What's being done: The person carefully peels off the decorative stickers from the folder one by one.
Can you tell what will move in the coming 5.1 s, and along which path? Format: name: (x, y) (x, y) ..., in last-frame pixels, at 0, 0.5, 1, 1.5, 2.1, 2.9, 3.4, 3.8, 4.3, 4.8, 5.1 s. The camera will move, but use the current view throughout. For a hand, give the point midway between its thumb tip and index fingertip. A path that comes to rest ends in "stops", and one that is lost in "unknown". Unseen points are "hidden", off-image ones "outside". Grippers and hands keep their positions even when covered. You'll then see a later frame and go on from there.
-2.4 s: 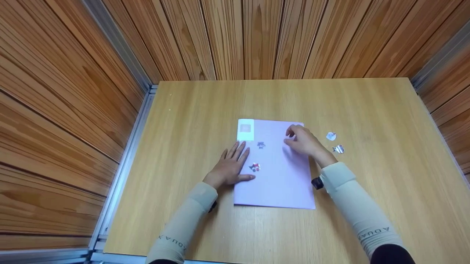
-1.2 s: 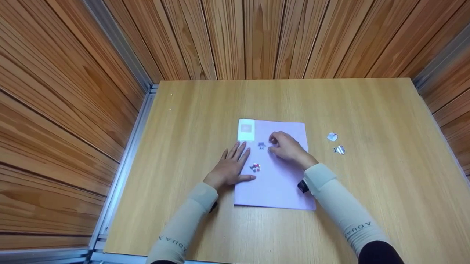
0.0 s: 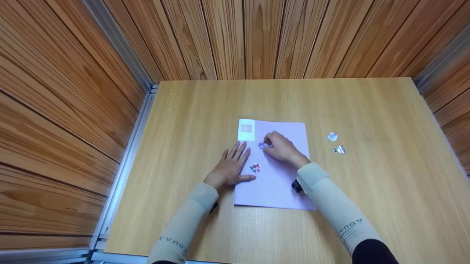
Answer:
purple holographic sticker: (261, 146) (262, 146) (261, 146) (261, 146) (261, 145) (261, 145) (263, 145) (263, 146) (267, 147) (281, 142) (291, 141)
right hand: (267, 146) (267, 146) (267, 146) (267, 144) (268, 144) (268, 144) (269, 143) (270, 144) (274, 144) (288, 140) (299, 139)

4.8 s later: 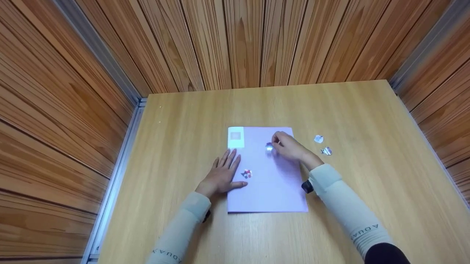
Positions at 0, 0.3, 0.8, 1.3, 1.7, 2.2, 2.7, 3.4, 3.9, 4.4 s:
purple holographic sticker: (269, 147) (279, 145) (294, 142) (304, 143) (309, 143) (308, 143) (309, 143) hidden hidden (309, 144)
right hand: (275, 144) (286, 143) (301, 141) (311, 141) (315, 143) (314, 143) (315, 142) (303, 142) (293, 146) (282, 152)

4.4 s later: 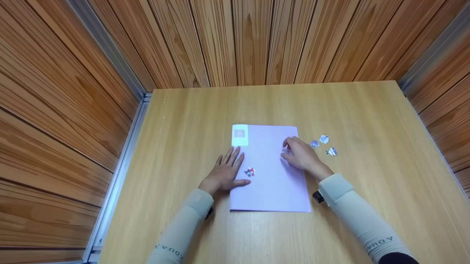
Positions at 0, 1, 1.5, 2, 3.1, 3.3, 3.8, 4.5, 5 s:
right hand: (286, 151) (268, 160) (259, 165) (256, 167) stops

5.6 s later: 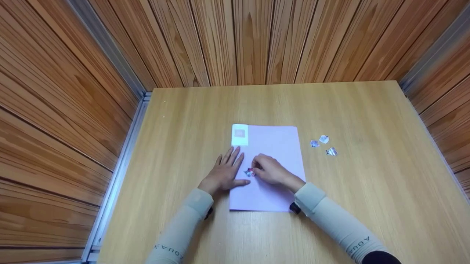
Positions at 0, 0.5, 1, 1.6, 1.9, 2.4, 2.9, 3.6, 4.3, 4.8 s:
red and pink holographic sticker: (250, 172) (252, 169) (258, 165) (265, 161) (272, 159) (286, 160) (300, 162) (313, 162) stops

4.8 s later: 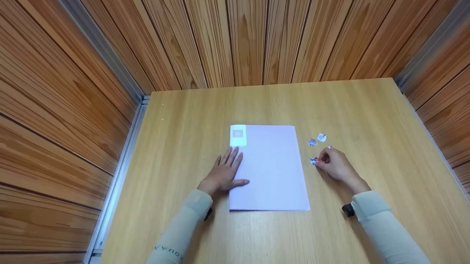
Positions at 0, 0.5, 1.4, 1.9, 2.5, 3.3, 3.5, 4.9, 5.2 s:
left hand: (249, 167) (251, 166) (249, 166) (248, 163) (242, 156) (241, 161) (243, 164) (256, 158) (261, 155)
right hand: (321, 162) (322, 160) (313, 159) (286, 177) (285, 176) unknown

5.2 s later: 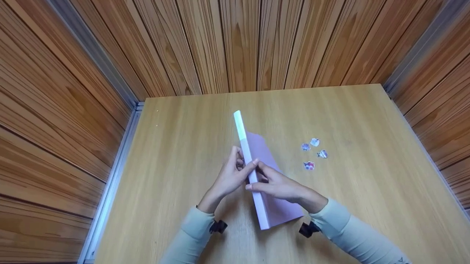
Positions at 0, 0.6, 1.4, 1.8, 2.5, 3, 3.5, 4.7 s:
lavender plastic folder: (264, 172) (261, 173) (261, 157) (266, 150) (262, 152) (260, 157) (260, 161) (258, 165)
left hand: (255, 160) (266, 159) (239, 159) (237, 161) (231, 162) (230, 164) (231, 167) (237, 172)
right hand: (253, 171) (264, 164) (284, 147) (294, 142) (294, 150) (293, 153) (293, 157) (293, 161)

